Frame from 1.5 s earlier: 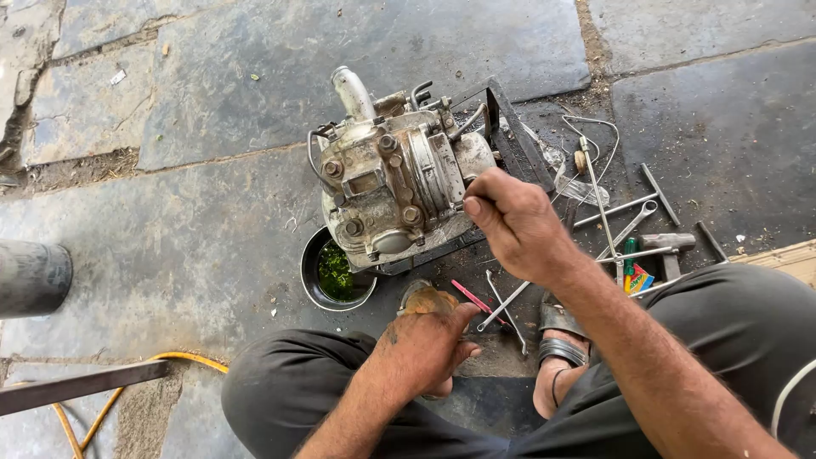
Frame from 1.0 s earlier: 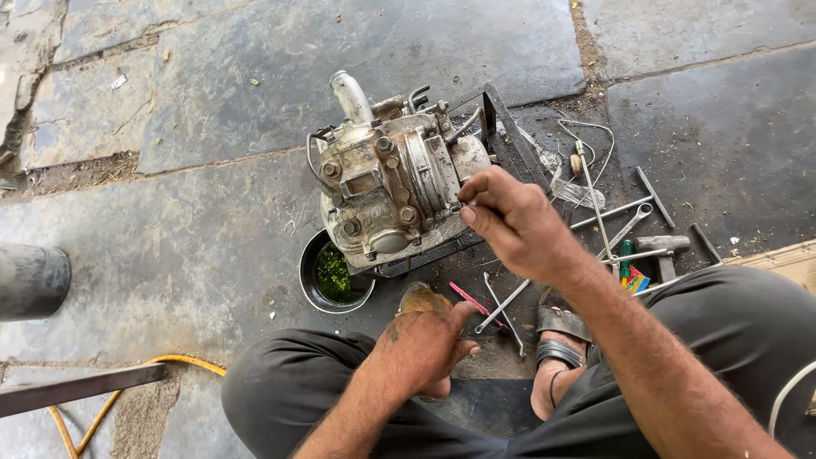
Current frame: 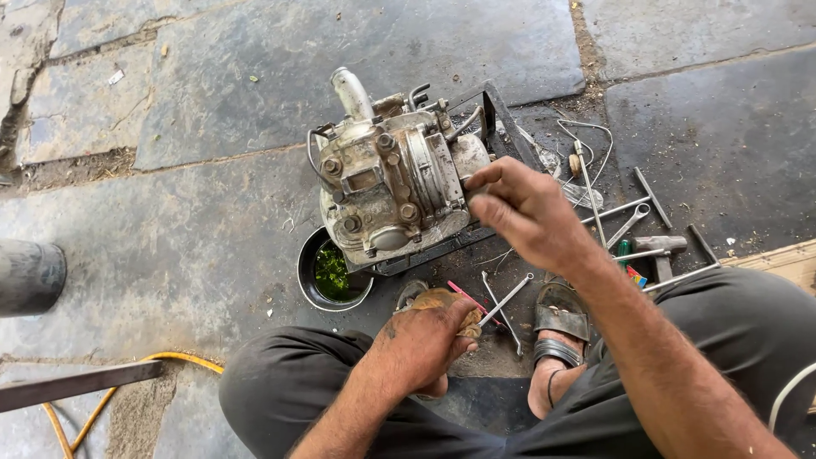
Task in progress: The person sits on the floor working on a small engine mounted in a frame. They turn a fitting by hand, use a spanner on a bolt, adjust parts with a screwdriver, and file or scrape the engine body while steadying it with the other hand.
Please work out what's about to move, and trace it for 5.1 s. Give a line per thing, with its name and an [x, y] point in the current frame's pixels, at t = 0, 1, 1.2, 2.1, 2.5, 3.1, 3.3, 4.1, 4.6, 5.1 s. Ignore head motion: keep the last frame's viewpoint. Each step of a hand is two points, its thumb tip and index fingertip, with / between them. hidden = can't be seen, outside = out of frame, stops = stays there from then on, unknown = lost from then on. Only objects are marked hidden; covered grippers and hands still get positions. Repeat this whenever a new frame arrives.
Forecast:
brown oily rag: [446, 309] [448, 302] [445, 298] [422, 302] [429, 303] [422, 305] [422, 305] [416, 304] [430, 308] [435, 317]
left hand: [475, 347]/[472, 305] [460, 332]/[459, 290] [463, 331]/[464, 291] [459, 335]/[457, 294] stops
right hand: [474, 201]/[475, 191] [457, 200]/[467, 190] [457, 183]/[466, 186] [462, 195]/[471, 192] [466, 204]/[466, 197] [467, 203]/[477, 204] [456, 197]/[483, 214] [463, 200]/[466, 195] [458, 202]/[461, 198] [480, 183]/[472, 200]

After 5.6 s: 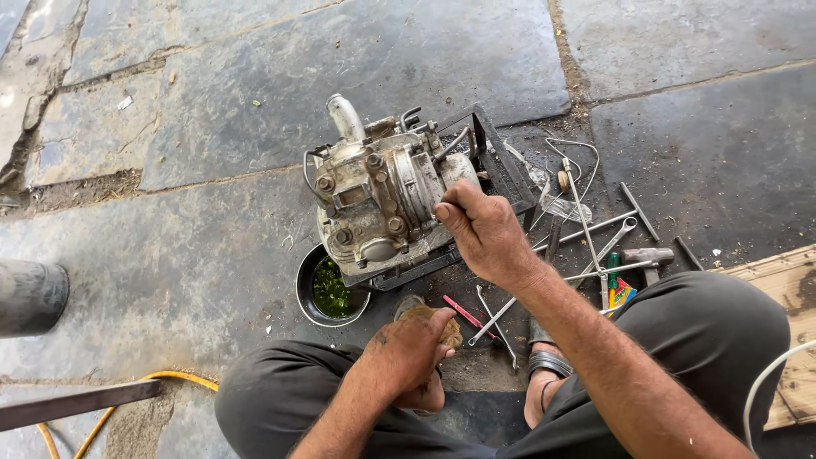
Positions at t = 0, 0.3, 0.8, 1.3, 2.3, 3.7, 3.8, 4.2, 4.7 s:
brown oily rag: [433, 324] [417, 321] [417, 326] [409, 323] [423, 328] [412, 321] stops
right hand: [438, 209]/[448, 212] [442, 224]/[448, 223] [464, 191]/[459, 210] [445, 227]/[450, 215] [448, 229]/[448, 215] [423, 161]/[422, 154] [421, 156]/[428, 160] [426, 166]/[427, 156] [428, 155]/[437, 174]

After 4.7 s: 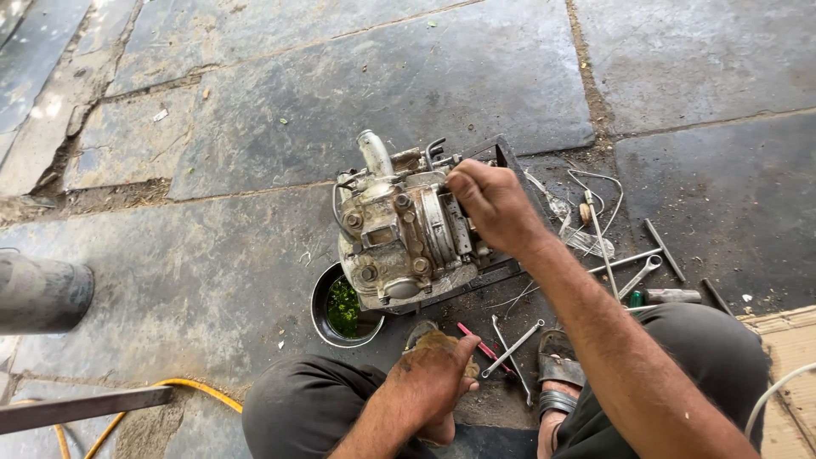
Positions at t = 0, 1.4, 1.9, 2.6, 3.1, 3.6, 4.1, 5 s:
right hand: [456, 180]/[464, 199] [453, 173]/[466, 192] [449, 184]/[456, 192] [448, 182]/[458, 191] [451, 189]/[449, 182] [461, 188]/[456, 173] [469, 179]/[469, 184] [467, 254]/[476, 252]

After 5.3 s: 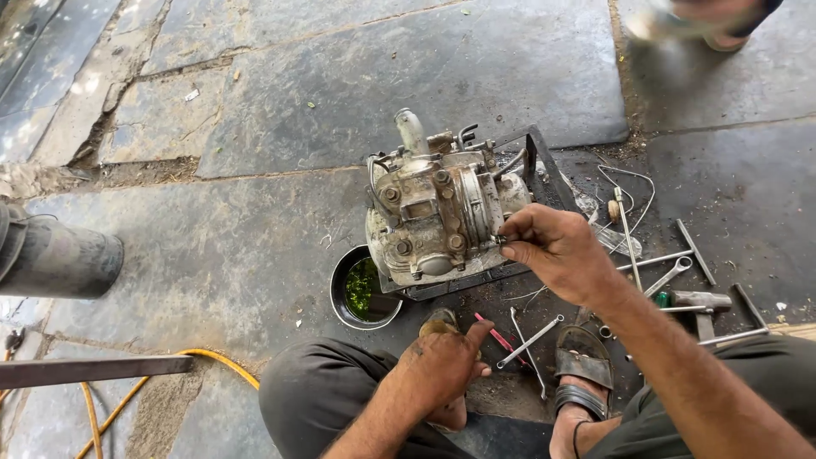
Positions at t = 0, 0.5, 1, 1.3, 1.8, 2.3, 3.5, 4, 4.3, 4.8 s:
small steel bolt: [498, 238] [488, 238] [492, 240] [490, 240] [493, 240] [490, 245] [494, 245] [479, 244] [487, 240] [494, 242]
right hand: [503, 251]/[503, 239] [490, 241]/[498, 238] [492, 250]/[494, 236] [487, 241]/[504, 246] [498, 241]/[498, 236] [491, 252]/[495, 244] [503, 252]/[503, 243] [492, 236]/[497, 262] [490, 243]/[490, 242] [507, 183]/[495, 174]

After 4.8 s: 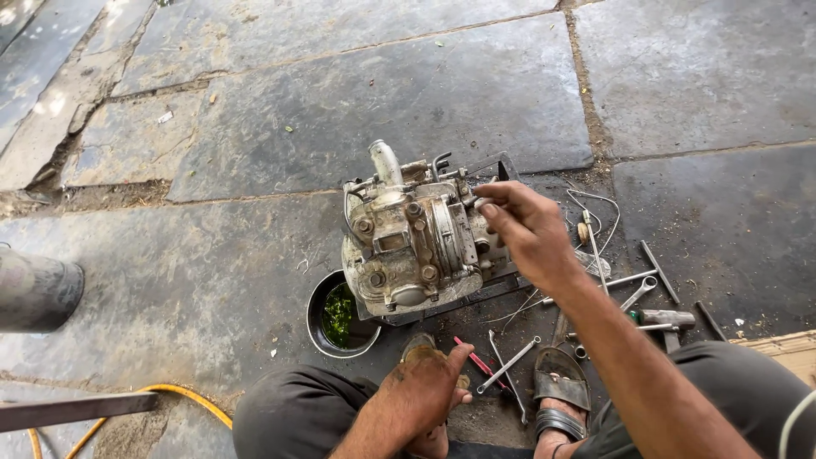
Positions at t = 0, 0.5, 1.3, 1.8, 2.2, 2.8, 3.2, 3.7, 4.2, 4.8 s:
right hand: [488, 209]/[477, 199] [460, 194]/[470, 207] [462, 188]/[454, 199] [454, 204]/[457, 204] [456, 200]/[452, 200] [457, 205]/[456, 192] [457, 203]/[455, 195] [489, 255]/[488, 251] [474, 272]/[475, 262] [482, 266]/[479, 261]

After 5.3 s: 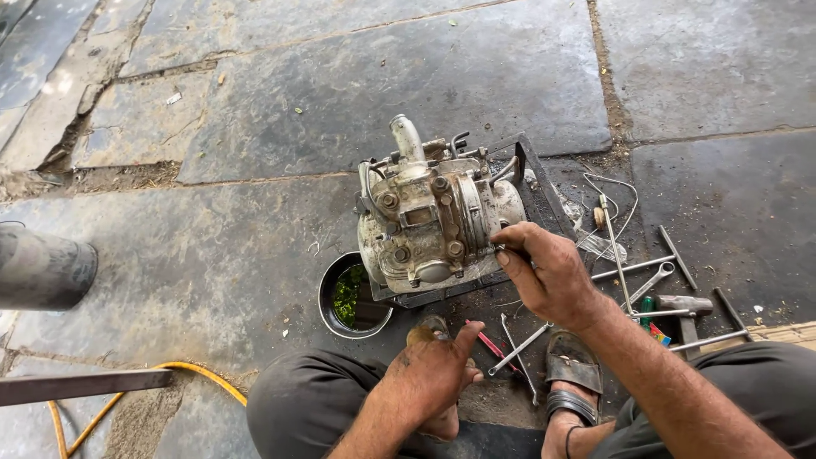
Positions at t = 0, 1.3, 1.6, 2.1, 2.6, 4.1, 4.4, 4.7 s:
brown oily rag: [422, 338] [458, 345] [461, 350] [468, 376] [473, 359] [445, 371] [451, 394] [480, 401]
silver double-ended ring spanner: [520, 347] [520, 347] [520, 347] [520, 347] [520, 347] [520, 327] [622, 283] [706, 302]
thin offset ring spanner: [519, 360] [519, 360] [519, 360] [519, 360] [514, 352] [545, 375] stops
small steel bolt: [495, 247] [486, 242] stops
left hand: [477, 375]/[475, 321] [480, 375]/[476, 324] [478, 369]/[477, 323] [471, 360]/[471, 309] [482, 374]/[478, 335] [455, 367]/[455, 344] [448, 373]/[468, 345] [497, 369]/[486, 318]
right hand: [502, 252]/[498, 239] [489, 250]/[492, 247] [484, 241]/[486, 242] [575, 284]/[571, 284] [505, 331]/[506, 328] [516, 346]/[515, 347] [577, 294]/[568, 287] [672, 255]/[656, 242]

